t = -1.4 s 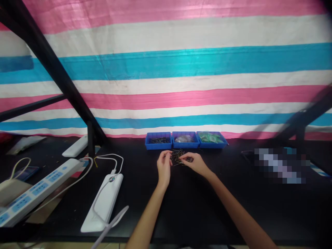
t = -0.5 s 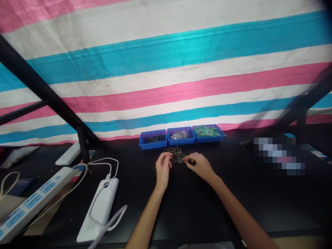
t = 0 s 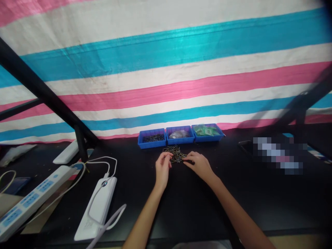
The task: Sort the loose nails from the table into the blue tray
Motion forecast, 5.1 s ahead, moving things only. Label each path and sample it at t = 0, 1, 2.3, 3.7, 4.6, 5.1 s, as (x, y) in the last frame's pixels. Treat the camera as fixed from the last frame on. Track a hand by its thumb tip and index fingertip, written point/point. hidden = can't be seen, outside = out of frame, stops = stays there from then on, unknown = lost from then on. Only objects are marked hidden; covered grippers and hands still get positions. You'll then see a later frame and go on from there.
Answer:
thin metal nail: (183, 160) (181, 156) (182, 157) (171, 151) hidden hidden
left hand: (170, 155)/(173, 156) (181, 159)/(180, 154) (182, 161)/(182, 160) (167, 154)/(169, 153) (164, 154)/(169, 156) (166, 154)/(170, 157)
right hand: (185, 162)/(183, 161) (184, 157)/(183, 157) (184, 156)/(183, 157) (173, 152)/(171, 150) (173, 166)/(170, 165) (169, 171)/(169, 170)

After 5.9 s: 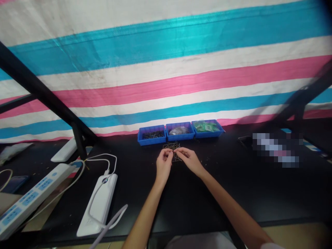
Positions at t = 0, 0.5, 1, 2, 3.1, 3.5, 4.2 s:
left hand: (173, 152)/(173, 151) (179, 156)/(178, 155) (177, 153)/(176, 151) (176, 152)/(174, 150) (176, 152)/(174, 150) (179, 155)/(176, 151) (157, 149)/(158, 146)
right hand: (177, 152)/(174, 152) (179, 151)/(176, 149) (179, 150)/(177, 148) (175, 156)/(173, 156) (179, 151)/(177, 149) (181, 149)/(179, 148) (163, 142)/(161, 133)

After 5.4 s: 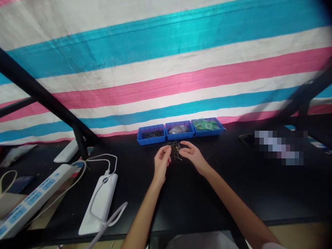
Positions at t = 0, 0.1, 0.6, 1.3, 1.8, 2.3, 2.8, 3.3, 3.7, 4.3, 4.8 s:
thin metal nail: (178, 150) (178, 149) (177, 152) (174, 153) (179, 153) (179, 151) (173, 153) (175, 154) (175, 151) (177, 151) (167, 153)
left hand: (171, 149)/(171, 147) (176, 152)/(177, 149) (177, 153)/(178, 152) (175, 151)/(174, 151) (182, 157)/(181, 156) (180, 155)/(179, 155) (174, 151)/(172, 150) (176, 153)/(174, 152) (175, 152)/(172, 152) (175, 152)/(173, 151) (154, 148)/(159, 146)
right hand: (179, 152)/(180, 144) (180, 151)/(180, 143) (178, 154)/(178, 146) (176, 157)/(174, 155) (179, 151)/(178, 152) (180, 150)/(178, 150) (174, 156)/(173, 159) (173, 158)/(172, 159) (177, 154)/(175, 154) (178, 152)/(177, 153) (168, 154)/(167, 154)

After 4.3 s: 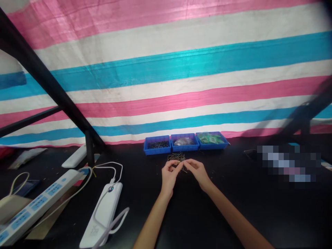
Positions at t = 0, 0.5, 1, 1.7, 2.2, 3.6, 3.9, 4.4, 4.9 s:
thin metal nail: (183, 163) (173, 164) (165, 149) hidden hidden hidden hidden hidden hidden
thin metal nail: hidden hidden hidden hidden hidden (184, 172) (186, 163) (184, 165) (183, 165)
left hand: (182, 164)/(180, 163) (162, 158)/(166, 157) (160, 159)/(165, 157) (174, 162)/(175, 162) (179, 163)/(180, 162) (176, 160)/(176, 159) (184, 164)/(181, 158) (185, 165)/(184, 164) (184, 165)/(184, 163)
right hand: (184, 163)/(183, 164) (174, 165)/(173, 166) (168, 153)/(165, 150) (186, 171)/(182, 171) (187, 168)/(183, 165) (188, 170)/(187, 172) (188, 162)/(187, 162) (185, 167)/(182, 167) (184, 168)/(183, 169)

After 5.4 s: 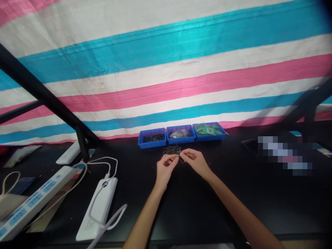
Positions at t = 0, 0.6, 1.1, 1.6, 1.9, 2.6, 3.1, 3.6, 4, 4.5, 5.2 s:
thin metal nail: (179, 156) (181, 158) (176, 159) (176, 155) (171, 155) hidden hidden hidden hidden hidden hidden
left hand: (179, 159)/(178, 156) (182, 162)/(181, 162) (177, 157)/(176, 158) (175, 156)/(174, 156) (160, 152)/(162, 151) (159, 154)/(166, 155) (165, 155)/(171, 158) (166, 155)/(172, 158) (171, 155)/(174, 156) (182, 162)/(181, 160) (177, 158)/(175, 157)
right hand: (181, 155)/(181, 156) (181, 155)/(181, 156) (178, 160)/(178, 161) (178, 157)/(178, 158) (175, 155)/(174, 155) (169, 150)/(166, 147) (180, 160)/(177, 154) (181, 156)/(179, 155) (180, 154)/(181, 151) (179, 155)/(178, 154) (174, 163)/(175, 166)

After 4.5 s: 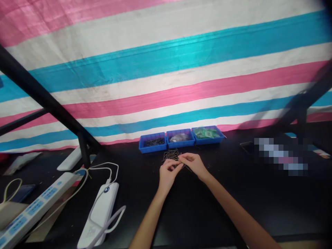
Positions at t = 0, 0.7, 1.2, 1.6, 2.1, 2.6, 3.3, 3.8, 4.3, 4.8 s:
thin metal nail: (181, 160) (177, 163) (175, 159) (179, 159) (170, 155) hidden hidden hidden hidden hidden
left hand: (182, 165)/(181, 163) (177, 162)/(176, 160) (175, 159)/(173, 159) (178, 162)/(177, 160) (158, 156)/(162, 154) (156, 157)/(161, 155) (160, 158)/(164, 158) (162, 159)/(166, 158) (166, 158)/(170, 158) (179, 163)/(180, 160)
right hand: (180, 158)/(179, 158) (175, 166)/(175, 169) (177, 161)/(176, 161) (179, 157)/(179, 158) (170, 155)/(170, 155) (173, 156)/(171, 153) (185, 166)/(181, 161) (186, 163)/(183, 161) (184, 160)/(182, 160) (180, 163)/(180, 160)

